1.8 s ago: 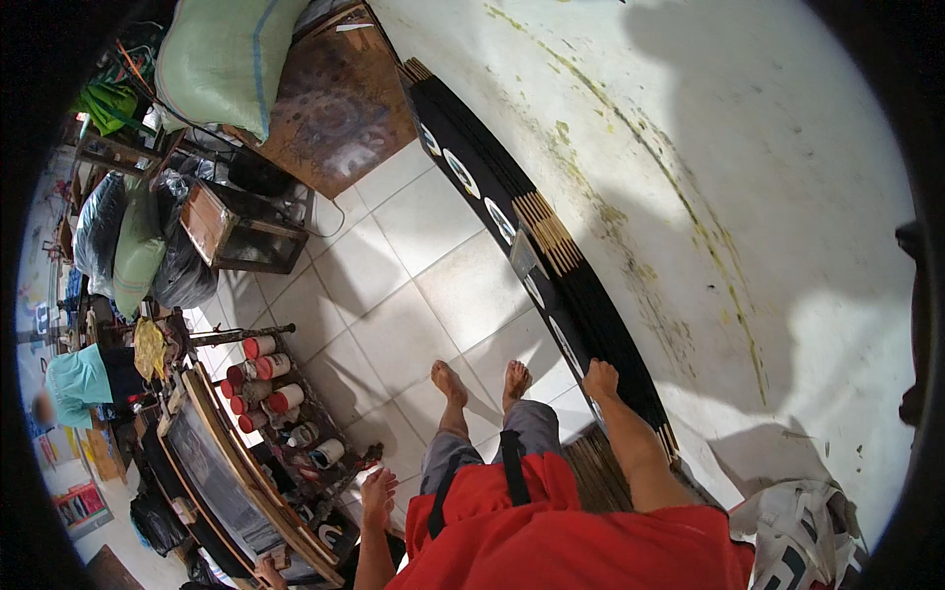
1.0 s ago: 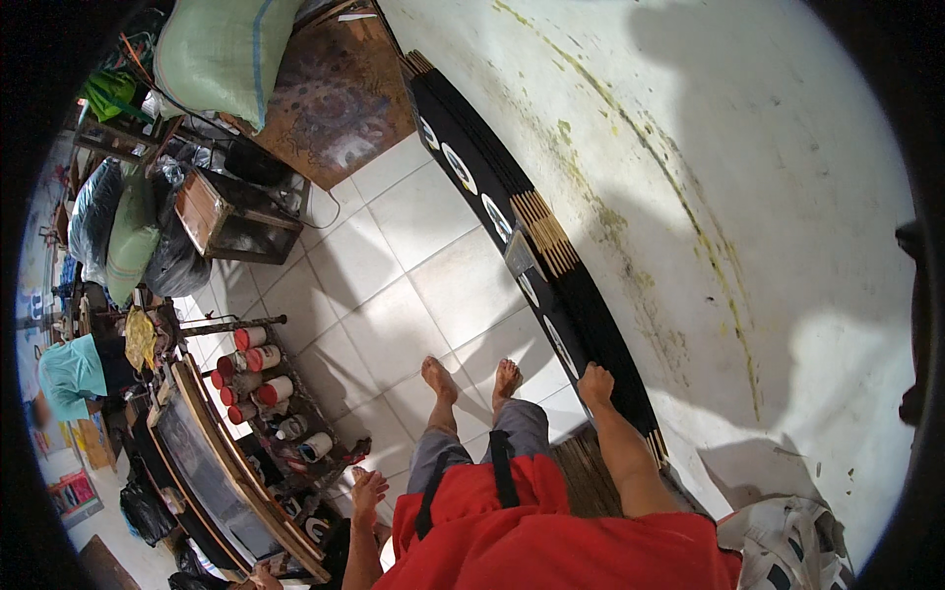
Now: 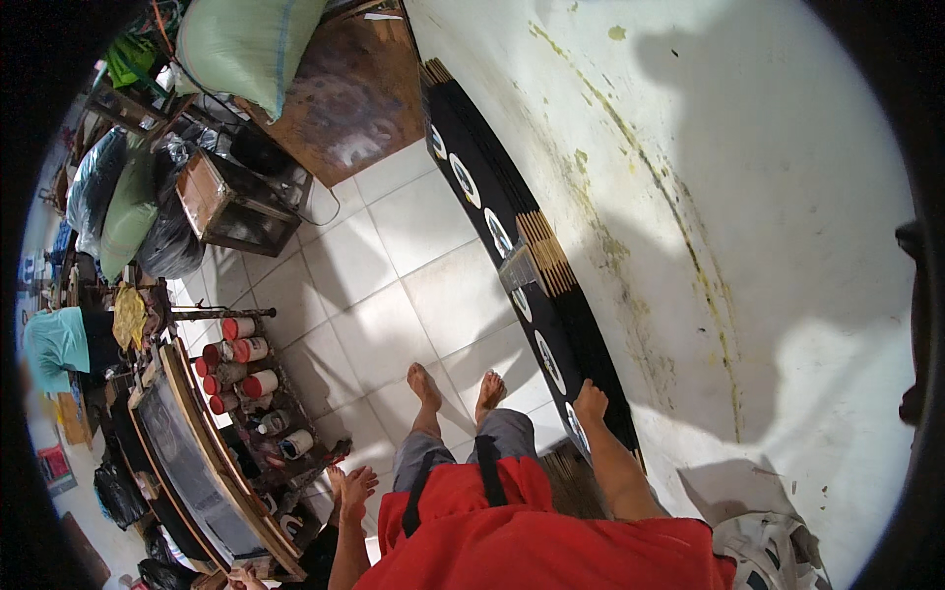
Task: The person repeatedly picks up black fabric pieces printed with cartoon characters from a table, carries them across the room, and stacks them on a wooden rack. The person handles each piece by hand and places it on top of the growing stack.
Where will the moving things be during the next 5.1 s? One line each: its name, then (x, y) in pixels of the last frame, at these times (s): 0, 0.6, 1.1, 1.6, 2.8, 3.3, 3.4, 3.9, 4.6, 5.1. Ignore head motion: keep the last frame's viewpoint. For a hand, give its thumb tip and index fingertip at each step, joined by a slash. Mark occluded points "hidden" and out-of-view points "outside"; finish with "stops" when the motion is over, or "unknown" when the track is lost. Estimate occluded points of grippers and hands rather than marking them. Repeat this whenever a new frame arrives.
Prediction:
left hand: (368, 469)/(369, 469) (393, 479)/(394, 475) (386, 466)/(387, 465) (299, 408)/(304, 406) (303, 386)/(310, 392) (247, 264)/(254, 271) (250, 267)/(259, 270) (253, 418)/(261, 414) (229, 468)/(248, 457) (228, 476)/(230, 475)
right hand: (584, 394)/(589, 386) (547, 371)/(551, 356) (530, 364)/(536, 350) (501, 369)/(512, 360) (404, 292)/(414, 292) (397, 313)/(403, 313) (396, 310)/(402, 310) (435, 280)/(441, 280) (360, 267)/(362, 264) (380, 251)/(382, 246)

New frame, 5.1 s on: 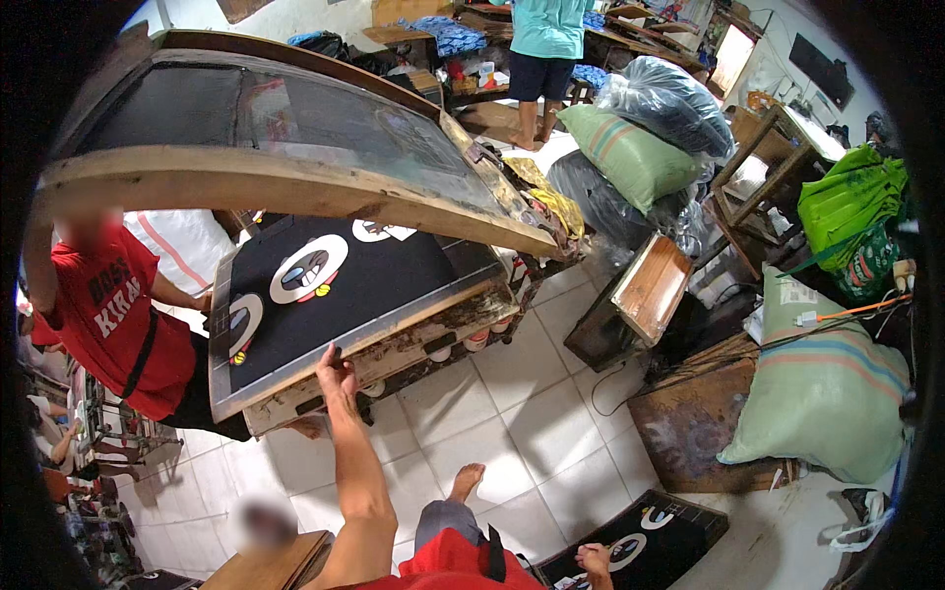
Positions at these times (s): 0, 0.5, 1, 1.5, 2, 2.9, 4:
board with black cartoon-print fabric: (313, 271) (332, 451) outside outside outside outside outside
left hand: (329, 347)/(331, 352) (337, 514)/(329, 517) outside (470, 534)/(512, 533) (527, 492)/(569, 507) unknown
right hand: (580, 547)/(584, 545) (621, 511)/(613, 510) (677, 585)/(665, 585) outside unknown

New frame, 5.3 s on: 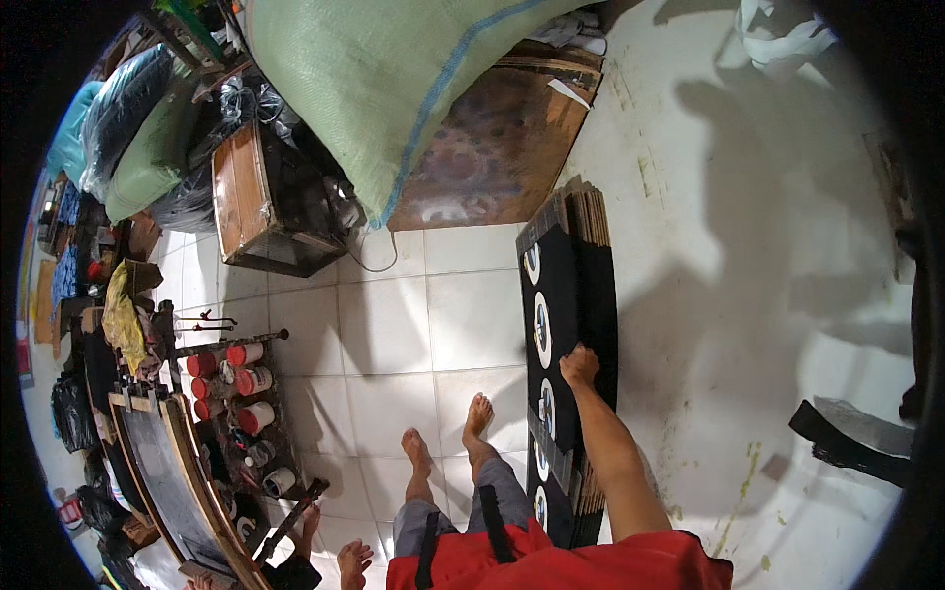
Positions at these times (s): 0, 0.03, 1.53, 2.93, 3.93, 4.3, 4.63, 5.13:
left hand: (357, 543)/(359, 543) (358, 541)/(360, 541) (350, 522)/(354, 521) (360, 521)/(366, 523) (376, 523)/(378, 520) (375, 526)/(379, 524) (377, 525)/(381, 522) (378, 533)/(383, 532)
right hand: (565, 359)/(574, 356) (566, 358)/(576, 354) (572, 365)/(591, 354) (522, 507)/(525, 506) (509, 494)/(511, 498) (499, 490)/(501, 496) (499, 486)/(502, 492) (504, 485)/(508, 492)

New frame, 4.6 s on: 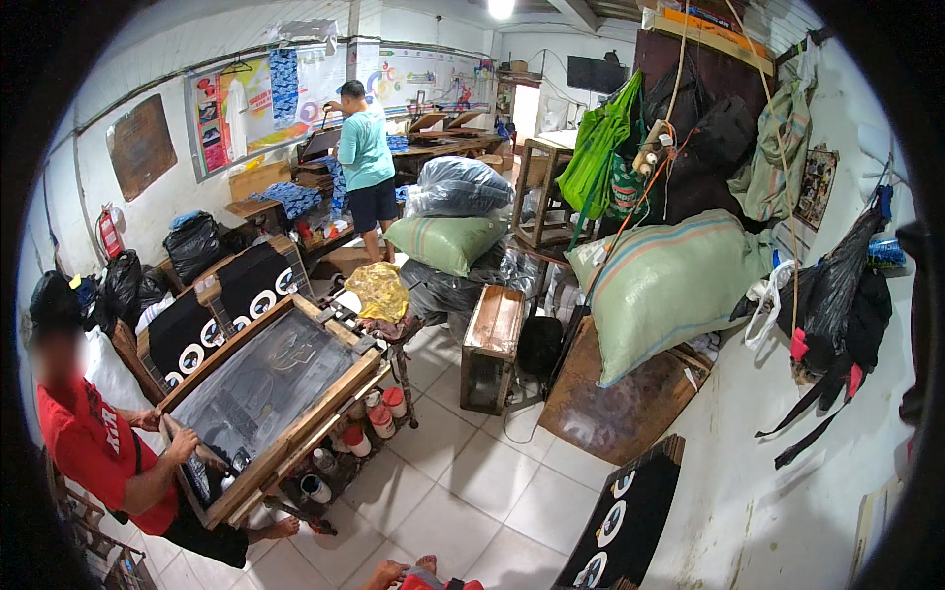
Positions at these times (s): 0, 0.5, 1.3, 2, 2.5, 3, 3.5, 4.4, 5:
left hand: (407, 566)/(408, 570) (402, 573)/(402, 577) (401, 571)/(402, 578) (400, 577)/(400, 585) (400, 576)/(400, 585) (406, 580)/(403, 589) (403, 581)/(400, 585) (401, 549)/(400, 554) (287, 440)/(295, 446)
right hand: outside outside outside outside outside outside outside outside (526, 562)/(528, 562)

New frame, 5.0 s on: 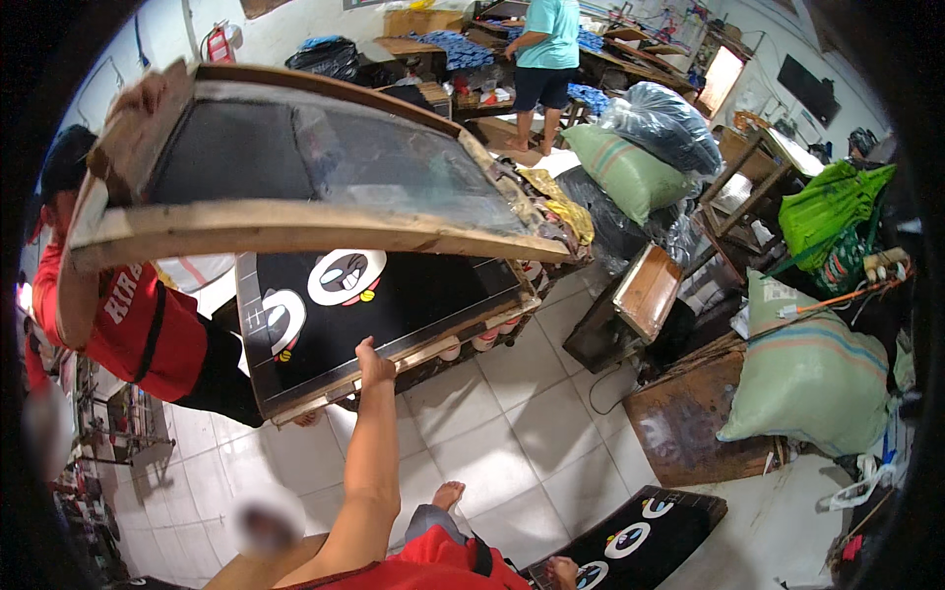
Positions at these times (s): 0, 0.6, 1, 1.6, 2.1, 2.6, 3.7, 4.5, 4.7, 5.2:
board with black cartoon-print fabric: (350, 277) (349, 272) (344, 257) (424, 478) (598, 521) (657, 512) (681, 572) outside outside outside
left hand: (370, 338)/(376, 343) (367, 354)/(375, 355) (367, 329)/(367, 331) outside (450, 577)/(460, 569) (494, 476)/(530, 492) (562, 442)/(589, 469) (458, 460)/(443, 466) (396, 458)/(378, 469) (432, 524)/(418, 513)
right hand: (550, 558)/(551, 558) (545, 550)/(547, 548) (566, 556)/(567, 553) (668, 519)/(644, 523) outside outside unknown

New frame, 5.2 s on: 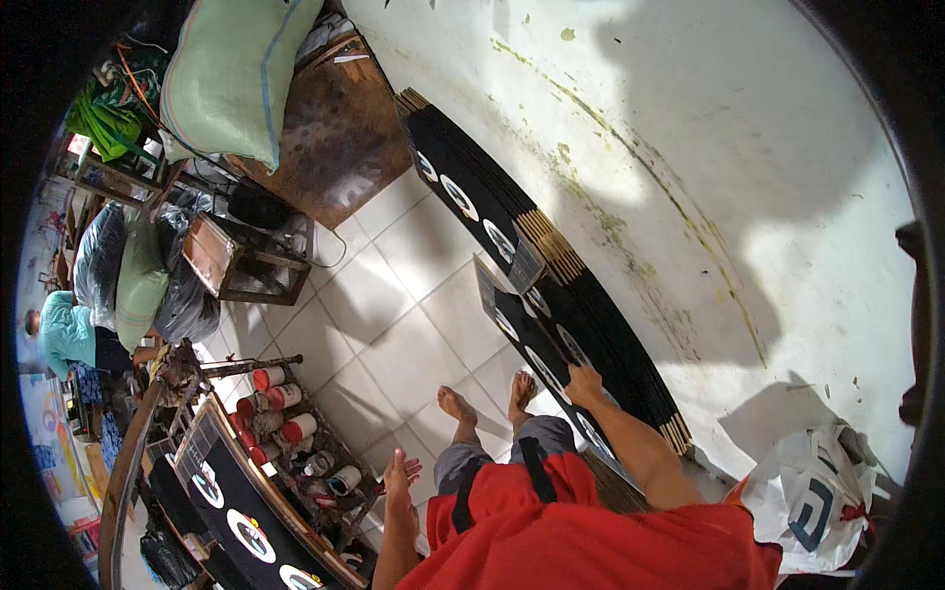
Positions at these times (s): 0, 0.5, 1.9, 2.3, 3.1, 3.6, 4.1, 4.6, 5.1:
board with black cartoon-print fabric: (548, 375) (570, 356) (574, 348) stops
left hand: (397, 452)/(405, 456) (398, 484)/(408, 489) (404, 474)/(410, 479) (405, 474)/(411, 479) (404, 469)/(410, 474) (412, 463)/(417, 465) (381, 431)/(387, 436) (369, 335)/(372, 339) (342, 362)/(343, 368)
right hand: (571, 383)/(573, 374) (596, 377)/(598, 371) (607, 373)/(610, 365) (607, 371)/(610, 364) (605, 366)/(613, 360) (585, 349)/(596, 339) (601, 379)/(610, 375) (567, 409)/(576, 408) (602, 387)/(618, 398)

